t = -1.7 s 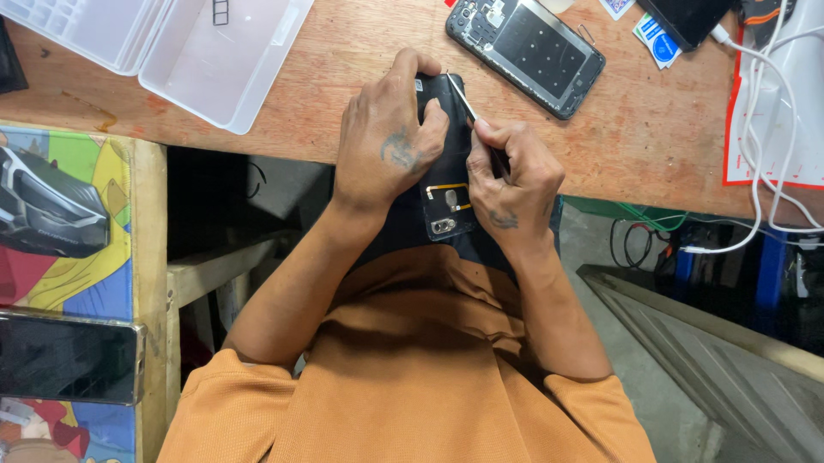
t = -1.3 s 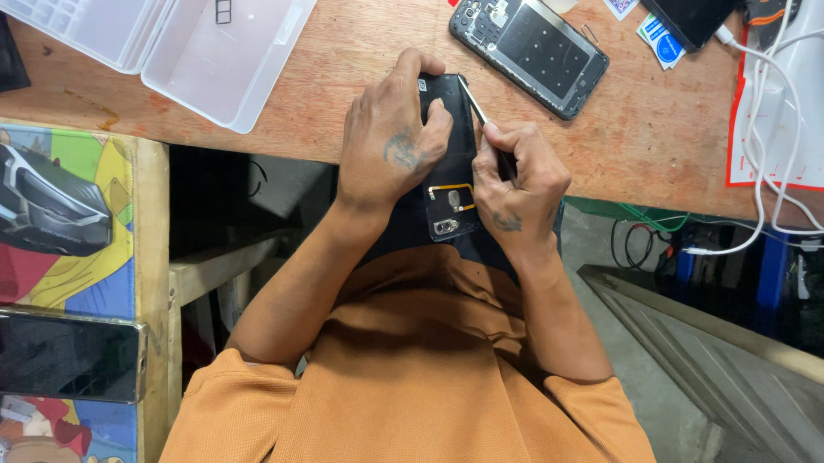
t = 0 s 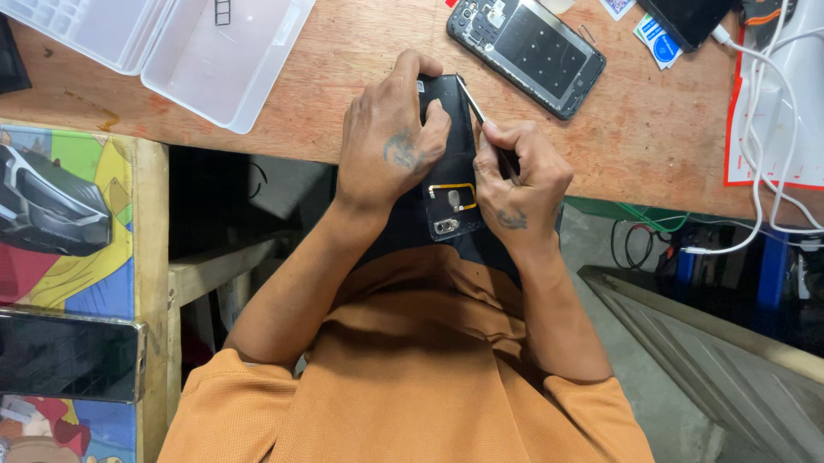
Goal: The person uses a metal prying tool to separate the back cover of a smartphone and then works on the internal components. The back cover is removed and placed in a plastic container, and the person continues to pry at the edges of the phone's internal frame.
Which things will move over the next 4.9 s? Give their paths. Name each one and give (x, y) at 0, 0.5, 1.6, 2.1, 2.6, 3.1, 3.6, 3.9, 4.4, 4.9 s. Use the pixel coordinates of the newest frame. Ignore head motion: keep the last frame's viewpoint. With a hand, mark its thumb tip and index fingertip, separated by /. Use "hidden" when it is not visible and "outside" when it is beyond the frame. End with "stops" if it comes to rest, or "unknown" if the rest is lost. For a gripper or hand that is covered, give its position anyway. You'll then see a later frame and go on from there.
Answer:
black phone back cover: (451, 158) (451, 158) (418, 156) (417, 155) (416, 158) (423, 158) stops
metal tweezers: (485, 122) (484, 121) (496, 128) (497, 126) (498, 136) (485, 147) (481, 134) (479, 147) (478, 138) (478, 136)
right hand: (484, 133)/(492, 132) (483, 135)/(490, 131) (498, 143)/(499, 135) (500, 141)/(501, 133) (499, 148)/(502, 143) (485, 160)/(491, 156) (480, 152)/(487, 150) (478, 163)/(485, 162) (477, 156)/(483, 152) (477, 159)/(482, 155)

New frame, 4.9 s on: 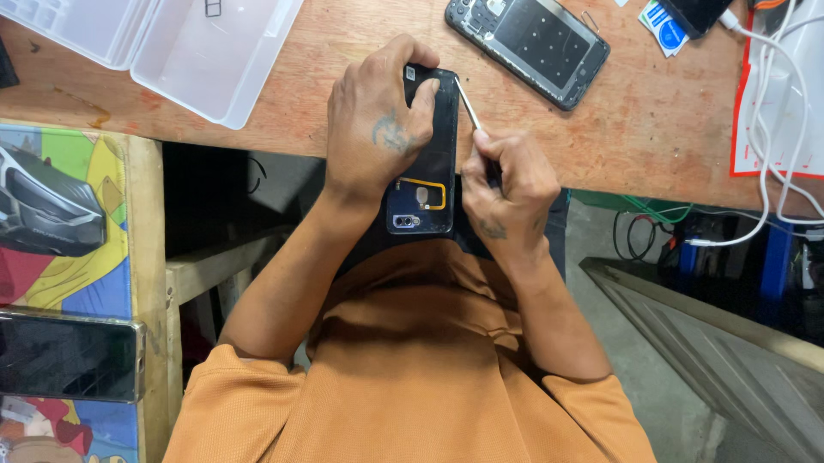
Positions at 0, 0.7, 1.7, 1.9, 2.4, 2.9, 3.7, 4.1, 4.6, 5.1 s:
black phone back cover: (425, 153) (426, 152) (436, 194) (441, 209) (440, 210) (436, 215) (437, 216) (444, 220) (445, 220) (440, 209)
metal tweezers: (479, 129) (479, 130) (504, 93) (501, 84) (510, 86) (502, 98) stops
left hand: (435, 81)/(429, 61) (435, 77)/(428, 58) (426, 120)/(424, 101) (442, 132)/(440, 111) (429, 135)/(432, 118) (437, 140)/(443, 122) (440, 142)/(447, 128) (441, 148)/(447, 135) (444, 147)/(452, 133) (465, 142)/(445, 123)
right hand: (478, 152)/(484, 149) (479, 146)/(483, 141) (464, 126)/(489, 108) (465, 94)/(488, 99) (468, 121)/(495, 108) (470, 152)/(507, 115) (471, 157)/(506, 120) (467, 153)/(508, 121) (471, 158)/(510, 124) (480, 127)/(507, 125)

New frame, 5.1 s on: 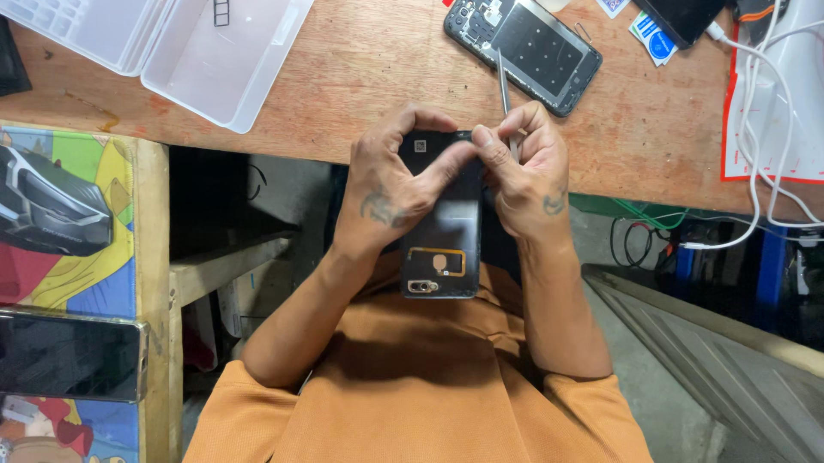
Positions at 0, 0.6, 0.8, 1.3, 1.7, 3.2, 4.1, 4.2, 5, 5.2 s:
black phone back cover: (442, 213) (446, 204) (449, 207) (461, 199) (472, 164) (460, 180) (423, 161) (402, 135) (419, 148) (431, 152)
metal tweezers: (507, 103) (530, 97) (529, 97) (548, 93) (572, 70) (551, 62) (526, 118) (521, 142) (526, 142) (526, 146)
left hand: (467, 147)/(447, 129) (306, 74)/(321, 72) (314, 98)/(319, 88) (369, 137)/(347, 91) (413, 186)/(419, 197) (451, 152)/(448, 133) (398, 126)/(410, 120) (374, 104)/(387, 110) (419, 130)/(423, 123) (435, 135)/(442, 127)
right hand: (482, 133)/(508, 131) (493, 129)/(522, 126) (493, 129)/(519, 126) (509, 118)/(537, 119) (524, 91)/(551, 97) (508, 81)/(529, 96) (469, 160)/(502, 143) (467, 186)/(498, 168) (481, 171)/(511, 168) (477, 155)/(508, 161)

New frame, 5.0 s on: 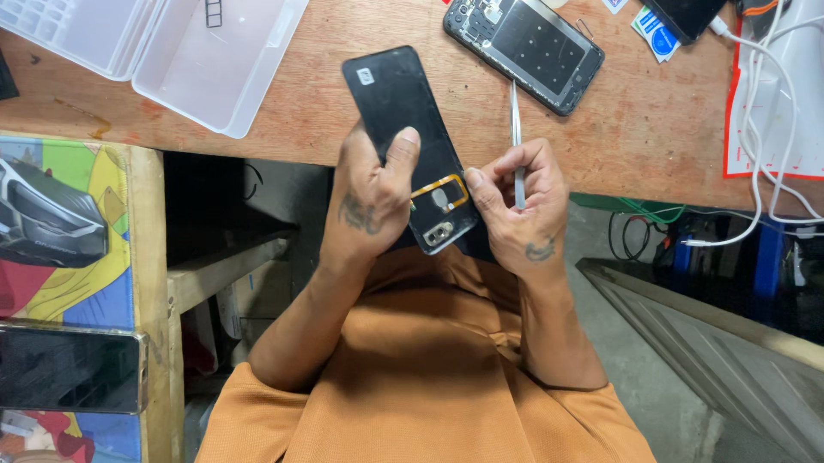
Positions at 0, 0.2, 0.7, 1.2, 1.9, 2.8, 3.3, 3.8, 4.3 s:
black phone back cover: (409, 149) (422, 153) (363, 115) (379, 116) (388, 91) (191, 22) (199, 11) stops
metal tweezers: (518, 141) (518, 145) (529, 144) (518, 138) (532, 131) (553, 123) (612, 116) (649, 44) (598, 90)
opened smartphone body: (523, 46) (523, 46) (523, 46) (523, 46) (523, 46) (523, 46) (523, 46) (519, 43) (456, 56)
left hand: (409, 132)/(413, 124) (424, 137)/(432, 128) (358, 105)/(366, 106) (378, 109)/(387, 101) (381, 95)/(395, 108) (174, 76)/(112, 46) (157, 84)/(83, 26) (468, 116)/(447, 61) (468, 105)/(437, 53)
right hand: (473, 172)/(503, 168) (469, 156)/(500, 161) (522, 172)/(514, 181) (467, 167)/(483, 153) (481, 171)/(497, 139) (500, 150)/(518, 135) (542, 140)/(555, 142) (517, 111)/(591, 68) (465, 146)/(536, 108)

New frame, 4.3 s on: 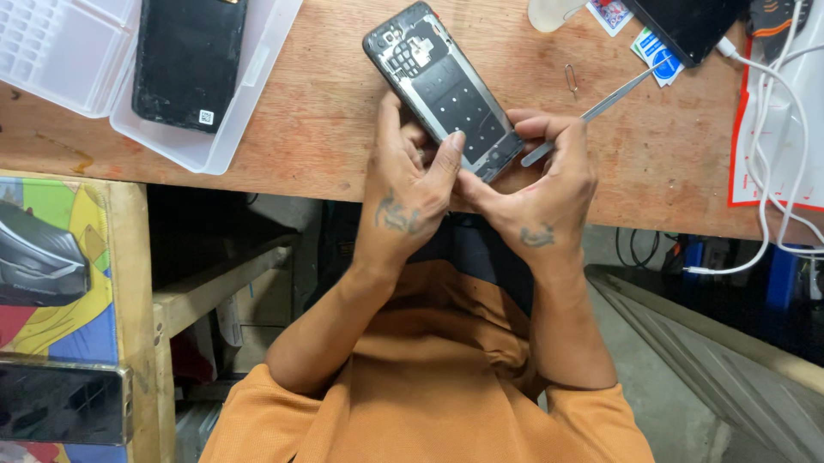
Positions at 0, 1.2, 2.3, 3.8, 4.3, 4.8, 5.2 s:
metal tweezers: (590, 114) (519, 101) (370, 236) (497, 171) (500, 183) (488, 208) (490, 221)
opened smartphone body: (444, 93) (283, 92) (235, 82) (386, 88) (387, 98) stops
left hand: (460, 131)/(429, 79) (260, 136)/(225, 26) (207, 135)/(180, 28) (421, 185)/(364, 85) (422, 194)/(396, 116) (423, 193)/(402, 124) (424, 190)/(400, 128)
right hand: (459, 168)/(529, 131) (467, 133)/(482, 91) (380, 258)/(356, 243) (494, 183)/(497, 157) (484, 193)/(499, 168) (473, 195)/(484, 184) (472, 201)/(489, 206)

